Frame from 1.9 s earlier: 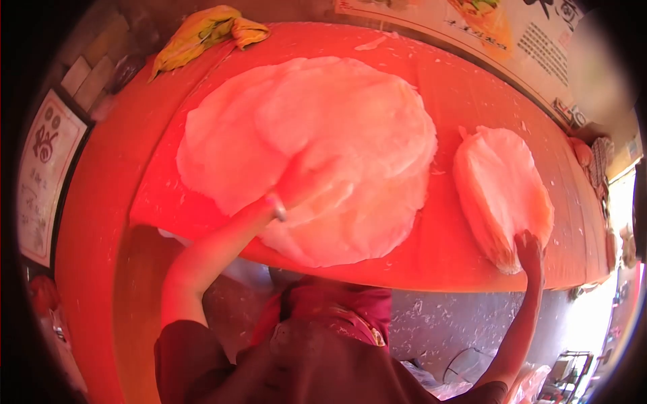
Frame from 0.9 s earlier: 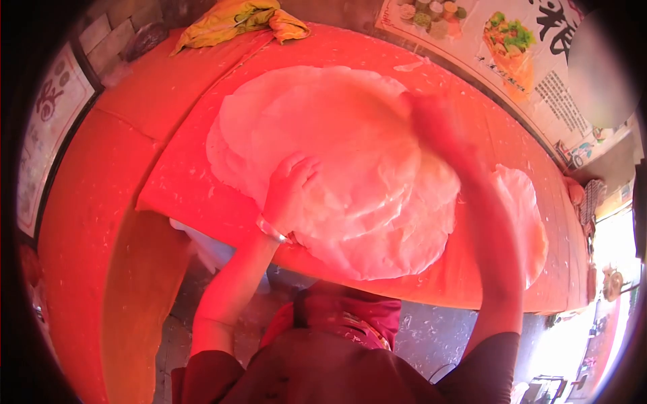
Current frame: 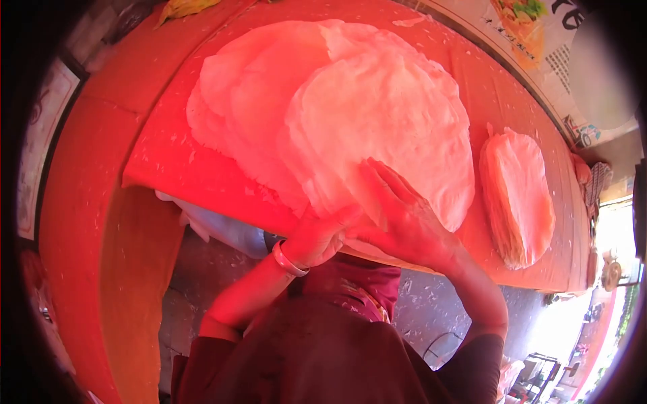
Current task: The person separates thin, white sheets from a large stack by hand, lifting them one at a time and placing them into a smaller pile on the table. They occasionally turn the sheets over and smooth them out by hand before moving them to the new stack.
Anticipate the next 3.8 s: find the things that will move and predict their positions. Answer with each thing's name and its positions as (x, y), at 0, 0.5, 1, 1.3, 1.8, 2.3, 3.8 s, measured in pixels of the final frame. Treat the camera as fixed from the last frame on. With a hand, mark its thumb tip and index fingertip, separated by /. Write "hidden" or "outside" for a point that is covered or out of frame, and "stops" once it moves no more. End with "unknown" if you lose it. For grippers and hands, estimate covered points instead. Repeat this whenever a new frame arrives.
bunch of thin white round sheets: (376, 141) (372, 156) (371, 162) (353, 173) (373, 164) (364, 169) (353, 170)
left hand: (348, 210)/(349, 194) (329, 205)/(335, 197) (314, 208)/(321, 198) (295, 195)/(323, 185) (330, 211)/(330, 194) (313, 218)/(321, 201) (296, 207)/(303, 196)
right hand: (358, 231)/(370, 170) (538, 70)/(529, 72) (593, 53)/(590, 50) (416, 198)/(400, 182) (380, 237)/(376, 201) (552, 71)/(543, 46) (550, 43)/(543, 38)

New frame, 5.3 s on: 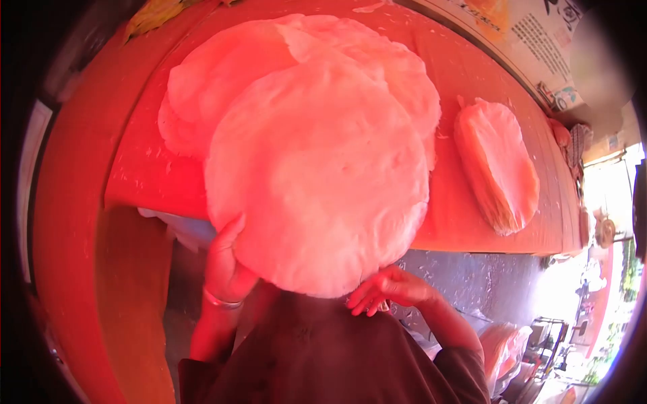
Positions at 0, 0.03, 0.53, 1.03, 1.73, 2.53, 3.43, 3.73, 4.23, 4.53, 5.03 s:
bunch of thin white round sheets: (318, 177) (317, 179) (319, 184) (501, 155) (513, 164) (504, 157) stops
bunch of thin white round sheets: hidden hidden hidden hidden hidden hidden (279, 110) (286, 127) (334, 149) (356, 142) (366, 139)
left hand: (238, 216)/(257, 200) (235, 216)/(255, 201) (210, 222)/(228, 205) (403, 64)/(409, 56) (470, 129)/(470, 121) (484, 169)/(475, 144) (202, 158)/(205, 146) (196, 163)/(207, 145) (247, 163)/(288, 150) (287, 165)/(332, 150) (329, 179)/(348, 160)
right hand: (382, 286)/(353, 293) (391, 277)/(358, 282) (404, 206)/(394, 202) (569, 168)/(565, 155) (530, 211)/(531, 207) (504, 212)/(504, 202) (285, 160)/(275, 124) (328, 59)/(307, 45) (448, 196)/(437, 164) (352, 254)/(358, 163) (368, 202)/(361, 149)

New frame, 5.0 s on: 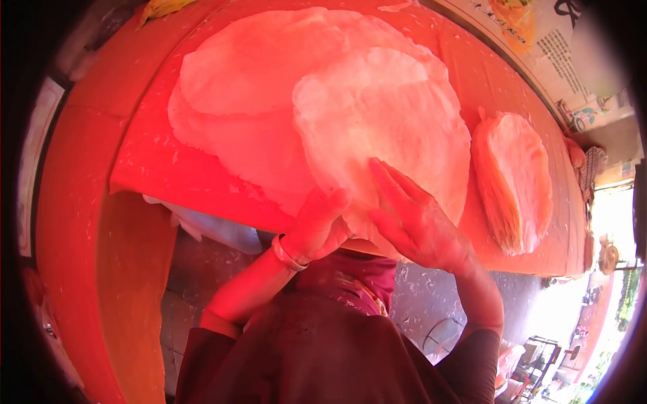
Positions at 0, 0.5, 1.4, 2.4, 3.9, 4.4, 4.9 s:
bunch of thin white round sheets: (382, 146) (381, 157) (371, 162) (365, 166) (388, 186) (514, 148) (520, 178)
left hand: (340, 189)/(361, 169) (352, 194)/(355, 182) (280, 166)/(324, 151) (295, 176)/(305, 168) (293, 194)/(314, 183) (456, 86)/(460, 87) (494, 153)/(496, 149)
right hand: (377, 218)/(376, 160) (430, 170)/(420, 152) (390, 220)/(372, 194) (579, 73)/(567, 51) (465, 250)/(466, 230) (601, 194)/(601, 174) (541, 240)/(541, 235)

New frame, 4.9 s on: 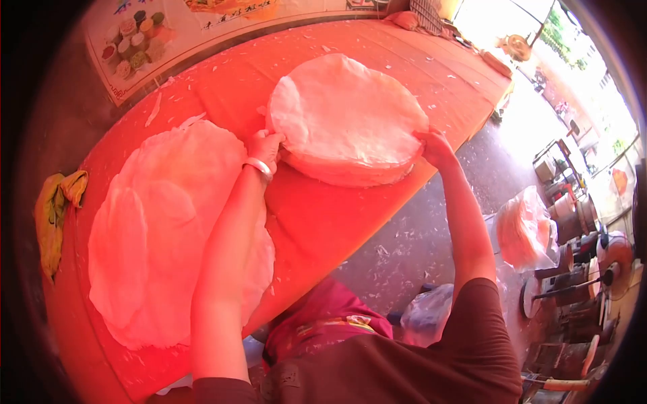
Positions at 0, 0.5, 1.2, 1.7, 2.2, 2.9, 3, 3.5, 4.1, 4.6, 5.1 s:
bunch of thin white round sheets: hidden hidden (166, 262) (166, 262) (166, 262) (166, 262) (162, 262) (204, 255) (216, 262) (220, 244) (216, 240)
left hand: (284, 135)/(284, 130) (280, 125)/(269, 109) (231, 187)/(213, 163) (141, 307)/(123, 291) (142, 308)/(131, 294) (99, 305)/(92, 284) (138, 328)/(127, 304) (181, 341)/(140, 347) (175, 346)/(158, 333) (179, 341)/(170, 327) (159, 348)/(160, 321)
right hand: (415, 130)/(413, 125) (403, 123)/(426, 98) (357, 149)/(357, 130) unknown

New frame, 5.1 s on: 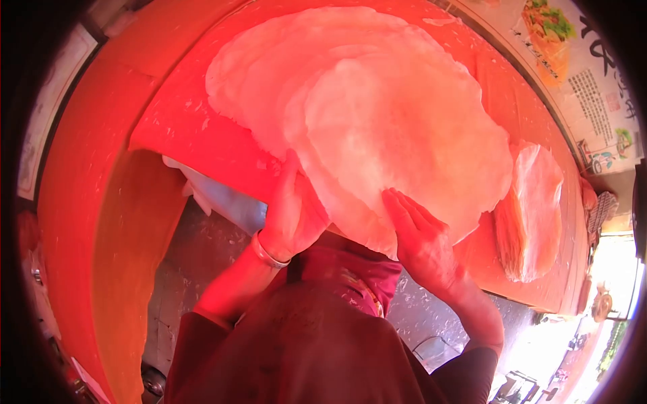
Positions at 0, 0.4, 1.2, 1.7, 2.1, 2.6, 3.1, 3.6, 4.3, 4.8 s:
bunch of thin white round sheets: (399, 151) (387, 155) (376, 131) (375, 139) (357, 161) (394, 162) (571, 187) (534, 211) stops
left hand: (293, 153)/(329, 140) (312, 170)/(331, 155) (299, 170)/(328, 166) (317, 171)/(331, 164) (278, 183)/(296, 168) (271, 142)/(299, 136) (556, 132)/(557, 131) (526, 184)/(524, 179) (535, 206)/(551, 181) (530, 200)/(526, 171)
right hand: (407, 226)/(393, 192) (379, 236)/(377, 196) (404, 207)/(385, 171) (361, 264)/(356, 233) (458, 226)/(435, 210) (518, 190)/(516, 163) (608, 251)/(614, 238) (548, 267)/(555, 259) (541, 247)/(558, 243) (527, 245)/(541, 242)

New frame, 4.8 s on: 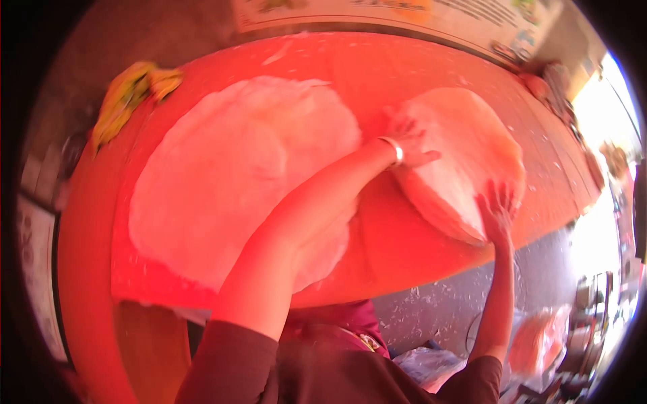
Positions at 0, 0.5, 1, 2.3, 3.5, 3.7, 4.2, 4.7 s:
thin white round sheet: (217, 182) (217, 182) (210, 200) (226, 236) (265, 81) (249, 103) (226, 212) (231, 220)
left hand: (438, 157)/(421, 129) (175, 220)/(170, 201) (133, 260)/(137, 252) (184, 310)/(199, 271) (182, 293)/(198, 268) (155, 305)/(180, 255) (193, 292)/(192, 282) (187, 295)/(189, 283)
right hand: (477, 199)/(494, 181) (476, 195)/(483, 181) (211, 277)/(193, 244) (229, 332)/(213, 266) (167, 11)/(179, 16) (145, 126)/(150, 117) (176, 171)/(181, 166) outside

